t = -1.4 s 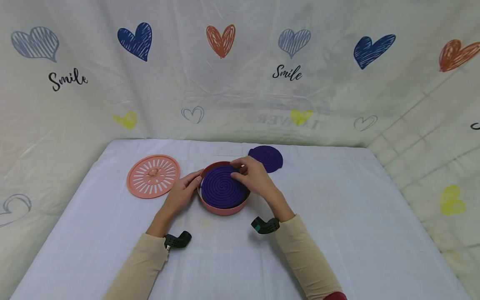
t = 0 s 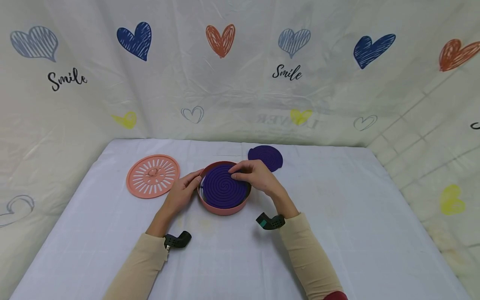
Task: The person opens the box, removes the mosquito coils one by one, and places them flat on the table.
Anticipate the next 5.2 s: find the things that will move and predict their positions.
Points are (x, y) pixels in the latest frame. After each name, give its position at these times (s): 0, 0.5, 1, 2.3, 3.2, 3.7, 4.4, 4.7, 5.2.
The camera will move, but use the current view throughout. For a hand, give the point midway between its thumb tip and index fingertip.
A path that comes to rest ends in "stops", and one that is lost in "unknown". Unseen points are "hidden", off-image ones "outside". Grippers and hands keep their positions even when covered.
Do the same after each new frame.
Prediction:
purple spiral mosquito coil: (224, 186) (224, 186) (226, 182) (243, 167) (257, 158) (265, 153) (275, 149) (279, 149) (287, 149)
right hand: (237, 175) (237, 176) (240, 172) (259, 158) (273, 151) (283, 147) (294, 144) (298, 145) (306, 146)

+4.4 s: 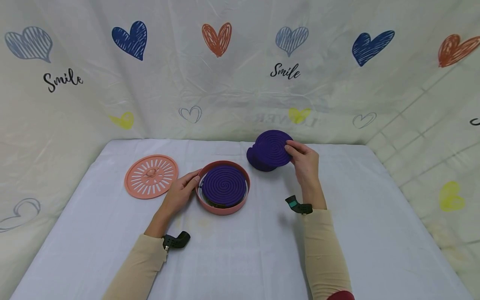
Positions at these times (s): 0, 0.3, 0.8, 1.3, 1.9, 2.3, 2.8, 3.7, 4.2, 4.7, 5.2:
purple spiral mosquito coil: (274, 148) (278, 147) (286, 147) (292, 150) (298, 152) (301, 153) (302, 156) stops
right hand: (292, 143) (297, 143) (305, 145) (311, 148) (316, 150) (319, 153) (319, 155) (319, 159) (320, 161) stops

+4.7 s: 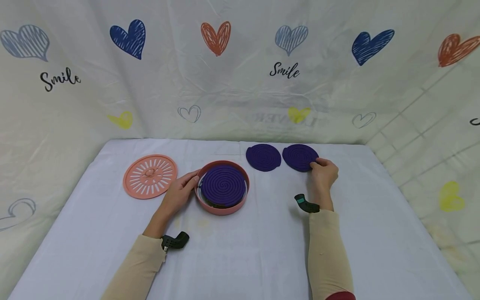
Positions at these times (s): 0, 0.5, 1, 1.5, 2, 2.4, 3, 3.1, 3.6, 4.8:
right hand: (322, 162) (323, 162) (326, 160) (326, 156) (323, 151) (321, 148) (318, 143) (318, 143) (316, 140) (304, 136)

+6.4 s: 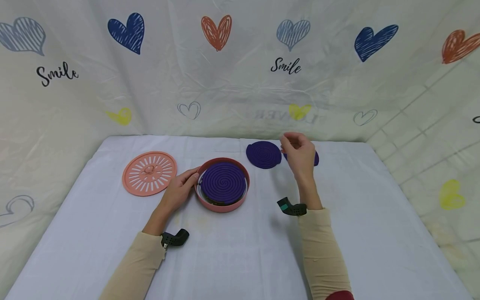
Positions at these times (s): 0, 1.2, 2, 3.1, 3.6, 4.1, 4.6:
right hand: (290, 136) (276, 140) (266, 144) (257, 150) (254, 152) (250, 155) (247, 158)

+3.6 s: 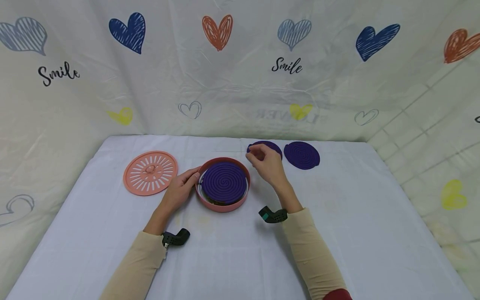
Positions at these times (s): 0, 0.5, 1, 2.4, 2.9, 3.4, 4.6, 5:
right hand: (255, 152) (251, 155) (248, 158) (243, 162) (243, 160) (242, 161) stops

